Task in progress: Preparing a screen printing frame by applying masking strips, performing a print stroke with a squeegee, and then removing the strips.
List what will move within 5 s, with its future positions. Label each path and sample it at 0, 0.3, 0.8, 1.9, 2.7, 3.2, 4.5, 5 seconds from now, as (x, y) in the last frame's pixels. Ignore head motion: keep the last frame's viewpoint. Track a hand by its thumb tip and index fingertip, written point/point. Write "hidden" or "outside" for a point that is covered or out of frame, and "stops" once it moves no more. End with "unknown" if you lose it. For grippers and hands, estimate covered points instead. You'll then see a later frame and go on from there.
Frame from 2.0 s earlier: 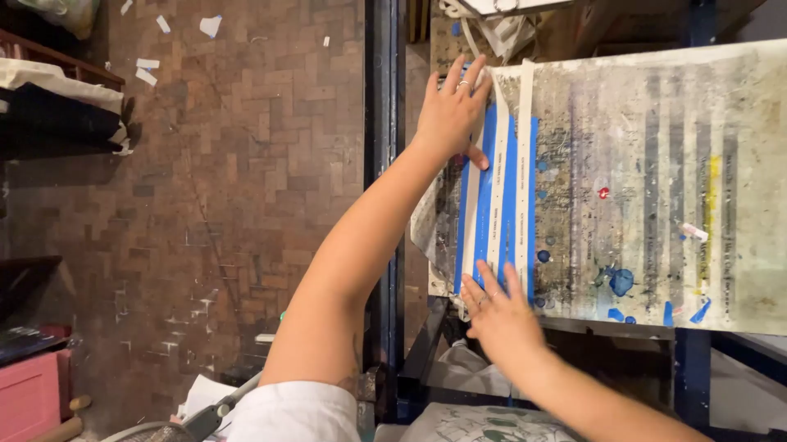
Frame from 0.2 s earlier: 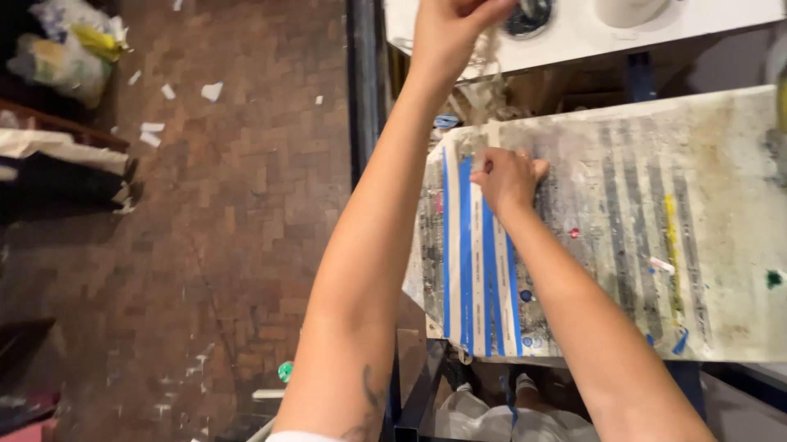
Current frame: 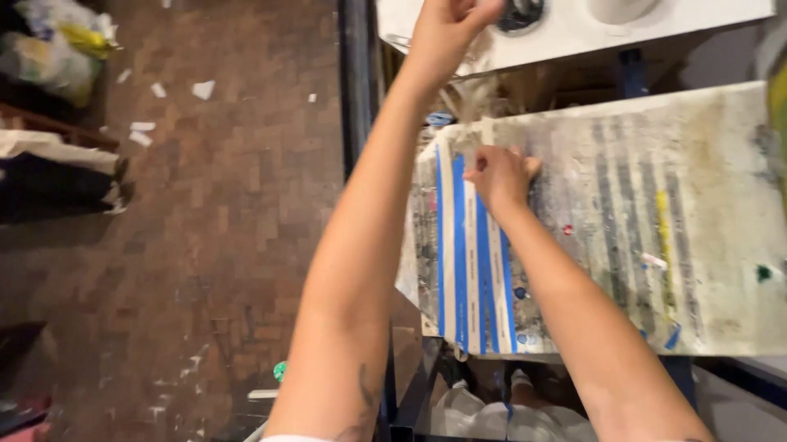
cream fabric ribbon: (472, 243) (476, 235) (477, 250) (474, 246) (463, 236) (484, 227) (481, 239) (476, 249)
right hand: (472, 170)/(479, 169) (476, 173)/(481, 161) (485, 338)/(485, 320) (483, 340)/(493, 326) (482, 336)/(491, 280) (481, 339)/(498, 267) (482, 339)/(479, 261) (490, 376)/(471, 305)

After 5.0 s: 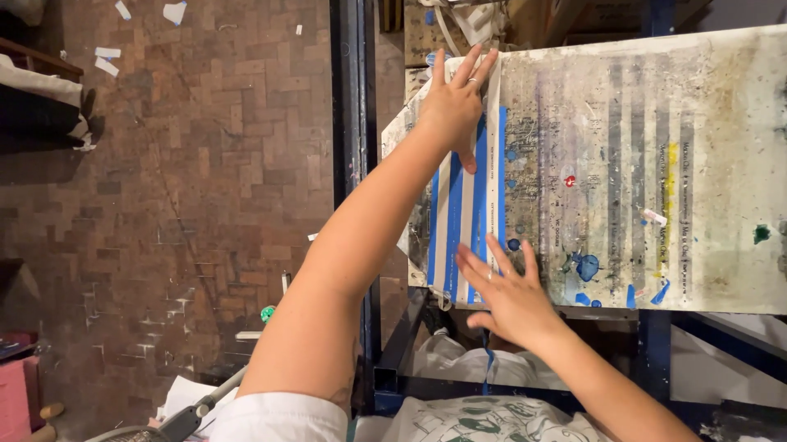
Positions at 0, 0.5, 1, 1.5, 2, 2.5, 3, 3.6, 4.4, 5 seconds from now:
cream fabric ribbon: (493, 178) (493, 178) (493, 178) (493, 178) (493, 178) (493, 178) (493, 178) (493, 178) (506, 203) (521, 203)
left hand: (472, 177)/(456, 114) (470, 177)/(459, 110) (480, 164)/(469, 79) (444, 70)/(419, 34) (453, 60)/(429, 9) (451, 60)/(432, 17) (443, 72)/(434, 52) (483, 352)/(473, 313) (518, 347)/(542, 317) (521, 322)/(556, 315)
right hand: (469, 326)/(455, 256) (472, 341)/(458, 276) (470, 336)/(454, 281) (413, 193)/(442, 139) (401, 196)/(437, 136) (396, 201)/(439, 111) (407, 200)/(449, 108) (497, 350)/(510, 304) (542, 331)/(534, 325) (566, 294)/(545, 294)

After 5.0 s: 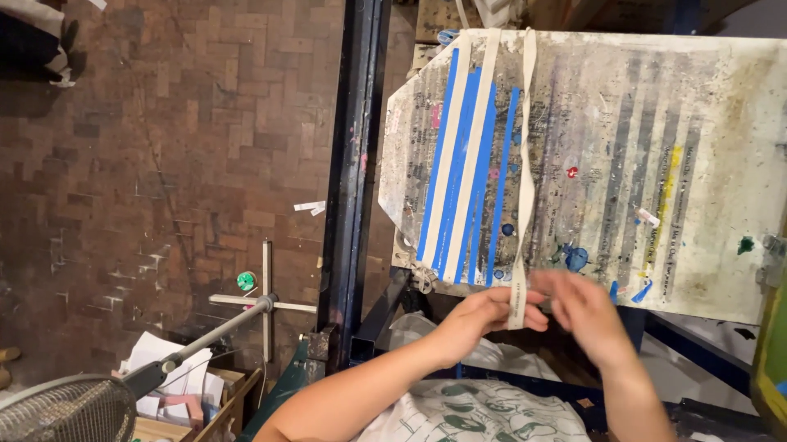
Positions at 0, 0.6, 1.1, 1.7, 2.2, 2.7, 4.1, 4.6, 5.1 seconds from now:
cream fabric ribbon: (526, 184) (504, 181) (504, 181) (503, 172) (514, 174) (557, 142) (541, 133) (543, 160) (510, 159)
left hand: (508, 304)/(543, 302) (465, 303)/(485, 299) (472, 302)/(487, 296) (497, 268)/(493, 253) (537, 78)/(539, 80) outside outside (508, 273)/(502, 263) (541, 36)/outside
right hand: (553, 285)/(532, 283) (479, 276)/(493, 277) (480, 275)/(493, 276) (490, 278)/(495, 245) (477, 283)/(499, 233) (480, 277)/(492, 247) (479, 276)/(499, 264) (488, 278)/(502, 221) (481, 278)/(519, 210)

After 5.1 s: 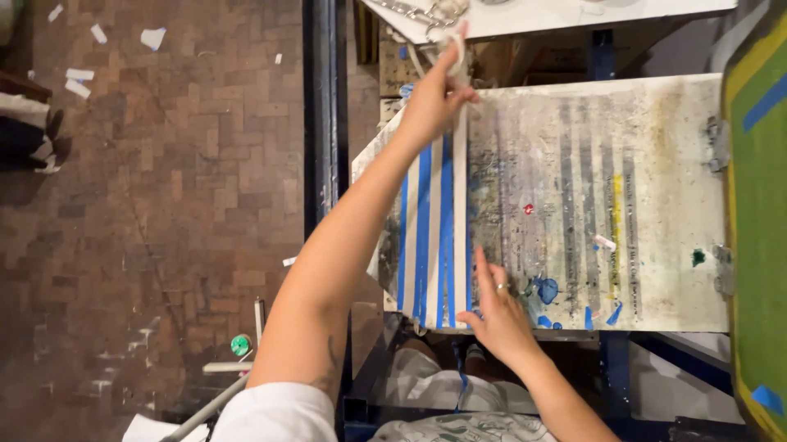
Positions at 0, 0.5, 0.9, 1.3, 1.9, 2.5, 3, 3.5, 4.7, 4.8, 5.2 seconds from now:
left hand: (473, 95)/(462, 34) (462, 98)/(444, 13) (463, 100)/(452, 63) (475, 149)/(456, 115) (459, 185)/(455, 108) (475, 151)/(451, 83) (473, 223)/(432, 159) (484, 204)/(439, 143) (491, 198)/(456, 137) (480, 191)/(448, 135) (346, 278)/(342, 244)
right hand: (458, 317)/(482, 248) (459, 316)/(467, 252) (461, 317)/(458, 254) (463, 315)/(454, 251) (461, 315)/(450, 246) (464, 359)/(457, 312) (464, 364)/(457, 311) (466, 365)/(457, 309) unknown

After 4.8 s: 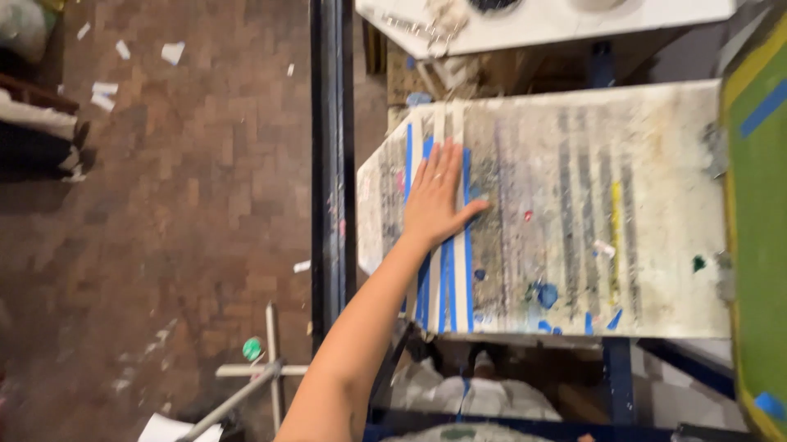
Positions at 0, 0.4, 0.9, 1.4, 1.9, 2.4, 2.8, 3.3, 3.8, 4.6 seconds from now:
green mesh screen printing frame: (757, 227) (757, 227) outside (512, 257) (481, 270) (497, 259) stops
ink-stained squeegee: hidden hidden outside outside outside outside (639, 316) (445, 128) (446, 162) (452, 318)
left hand: (485, 200)/(453, 145) (355, 284)/(351, 251) (291, 394)/(307, 358) (220, 422)/(241, 390) (323, 362)/(341, 342) (422, 354)/(439, 336) (316, 307)/(316, 281) (429, 138)/(429, 115) (428, 168)/(431, 161) (429, 325)/(428, 324)

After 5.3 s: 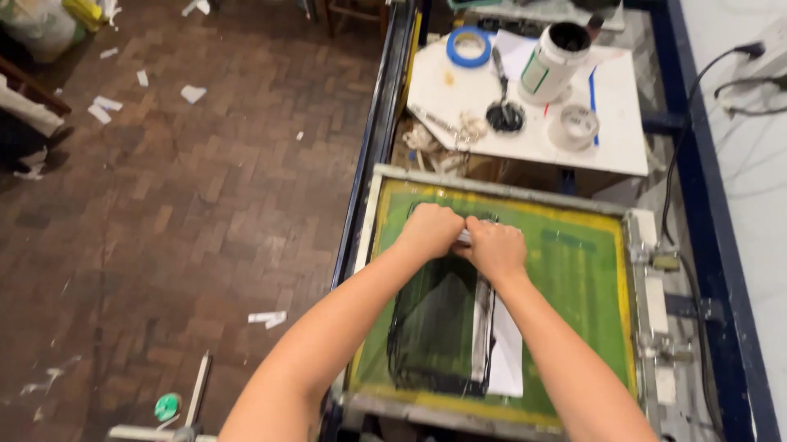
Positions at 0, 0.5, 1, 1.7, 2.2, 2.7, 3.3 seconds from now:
green mesh screen printing frame: (498, 307) (498, 307) (498, 307) (498, 307) (492, 292) (487, 281) (488, 285)
ink-stained squeegee: (464, 238) (457, 227) (445, 317) (451, 307) (442, 219) (456, 185) (427, 355)
left hand: (445, 239)/(447, 236) (446, 222)/(444, 219) (433, 314)/(432, 309) (445, 365)/(446, 328) unknown
right hand: (457, 257)/(474, 235) (454, 239)/(469, 219) (444, 329)/(457, 309) (437, 325)/(473, 311) (445, 232)/(459, 217) (445, 191)/(470, 186) (426, 366)/(446, 353)

